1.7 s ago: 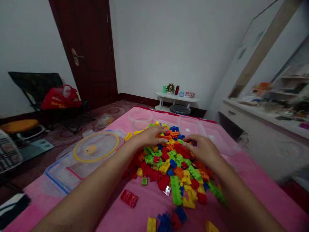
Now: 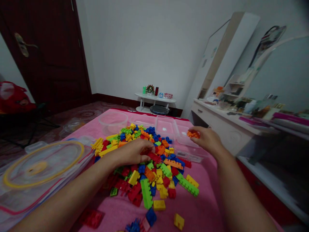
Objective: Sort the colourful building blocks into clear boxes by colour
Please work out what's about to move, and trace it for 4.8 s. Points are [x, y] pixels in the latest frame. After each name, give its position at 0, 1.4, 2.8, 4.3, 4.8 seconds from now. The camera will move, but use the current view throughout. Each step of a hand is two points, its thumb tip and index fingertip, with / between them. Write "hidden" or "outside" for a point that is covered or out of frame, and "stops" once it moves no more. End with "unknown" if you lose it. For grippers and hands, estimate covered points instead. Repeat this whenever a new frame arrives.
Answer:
long orange block: [173, 164] [170, 145] hidden hidden hidden
handful of orange blocks: hidden hidden hidden [153, 145] [188, 132]
left hand: [149, 159]/[153, 155] [146, 144]/[149, 140] [145, 143]/[150, 142] [157, 140]/[157, 136] [151, 145]/[155, 140]
right hand: [192, 137]/[189, 131] [170, 150]/[167, 141] [174, 138]/[173, 133] [160, 132]/[150, 137] [181, 133]/[185, 131]

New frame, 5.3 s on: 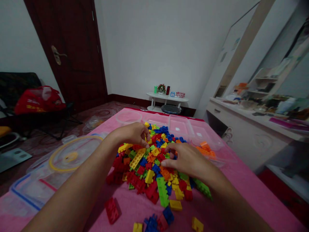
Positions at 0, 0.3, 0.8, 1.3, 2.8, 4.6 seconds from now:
few yellow blocks: [146, 137] [143, 140] [153, 130] [165, 134] [172, 124] [172, 124]
left hand: [148, 147]/[149, 142] [139, 149]/[145, 148] [148, 125]/[154, 123] [164, 132]/[167, 131] [146, 129]/[149, 127] [153, 137]/[156, 134]
right hand: [165, 161]/[167, 153] [168, 156]/[167, 147] [160, 151]/[155, 145] [167, 139]/[168, 137] [169, 123]/[172, 118] [195, 138]/[196, 135]

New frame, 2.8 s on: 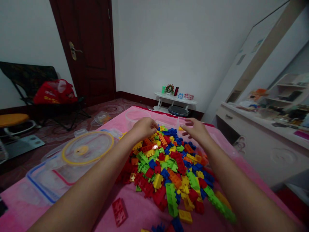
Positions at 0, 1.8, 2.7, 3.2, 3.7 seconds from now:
small green blocks: hidden hidden [170, 162] [184, 143] [202, 136]
left hand: [156, 131]/[159, 129] [163, 140]/[166, 137] [157, 152]/[160, 152] [181, 143]/[183, 136] [195, 181]/[194, 178]
right hand: [180, 126]/[183, 122] [208, 146]/[208, 142] [172, 162]/[170, 160] [181, 130]/[177, 132] [201, 125]/[196, 127]

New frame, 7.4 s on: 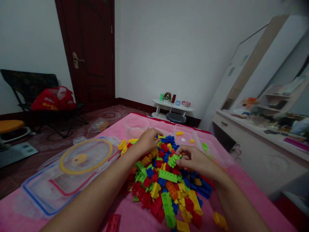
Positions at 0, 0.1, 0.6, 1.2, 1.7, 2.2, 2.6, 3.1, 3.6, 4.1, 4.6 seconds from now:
long green block: [168, 175] [168, 175] [165, 174] [176, 154] [208, 131] [212, 146] stops
clear rectangular box with label: [218, 172] [218, 172] [218, 172] [218, 172] [218, 172] [215, 171] [223, 175] [233, 178] stops
handful of red blocks: hidden hidden hidden hidden hidden hidden hidden hidden hidden [184, 143] [172, 149]
left hand: [159, 140]/[163, 136] [153, 138]/[158, 132] [151, 140]/[152, 133] [178, 142]/[178, 142] [178, 139]/[179, 137] [177, 140]/[179, 140] [177, 141]/[179, 141] [175, 141]/[177, 141] [181, 160]/[182, 152] [175, 155]/[177, 154] [173, 138]/[178, 144]
right hand: [179, 164]/[179, 159] [177, 161]/[178, 157] [168, 180]/[168, 171] [182, 143]/[175, 144] [206, 131]/[208, 129] [213, 164]/[213, 165] [231, 184]/[233, 189] [224, 185]/[216, 184] [217, 190]/[208, 184] [183, 150]/[182, 137] [189, 144]/[187, 137]

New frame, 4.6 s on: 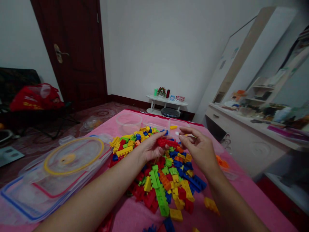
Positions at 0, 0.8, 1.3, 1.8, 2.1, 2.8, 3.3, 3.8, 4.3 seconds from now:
handful of red blocks: [165, 143] [145, 127] [145, 131] [158, 141] [166, 146] [158, 125] stops
left hand: [165, 132]/[171, 137] [147, 123]/[146, 123] [148, 126]/[146, 125] [162, 134]/[164, 135] [168, 137]/[171, 139] [167, 117]/[165, 117] [159, 146]/[167, 143] [161, 154]/[163, 149] [158, 156]/[166, 155]
right hand: [180, 136]/[179, 130] [178, 140]/[176, 138] [160, 166]/[146, 161] [172, 146]/[166, 145] [188, 135]/[185, 128] [196, 133]/[193, 131] [178, 156]/[170, 149] [174, 156]/[169, 152] [178, 165]/[173, 159]

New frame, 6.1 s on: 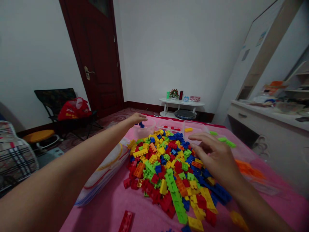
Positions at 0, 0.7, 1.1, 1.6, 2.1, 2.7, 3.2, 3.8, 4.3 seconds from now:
handful of blue blocks: [141, 124] [138, 133] stops
handful of yellow blocks: hidden [136, 146] [138, 147] [176, 149] [179, 150] [168, 190] [184, 142] [189, 146] [194, 128]
left hand: [149, 119]/[147, 117] [136, 158]/[143, 145] [138, 152]/[143, 147] [172, 154]/[178, 152] [177, 155]/[175, 157] [152, 148]/[150, 138] [167, 136]/[168, 132] [184, 154]/[185, 158] [179, 157]/[181, 156]
right hand: [193, 144]/[189, 140] [190, 146]/[186, 146] [179, 157]/[174, 158] [178, 154]/[178, 142] [179, 153]/[177, 149] [176, 196]/[171, 192] [183, 147]/[183, 149] [183, 146]/[184, 146] [191, 127]/[192, 127]

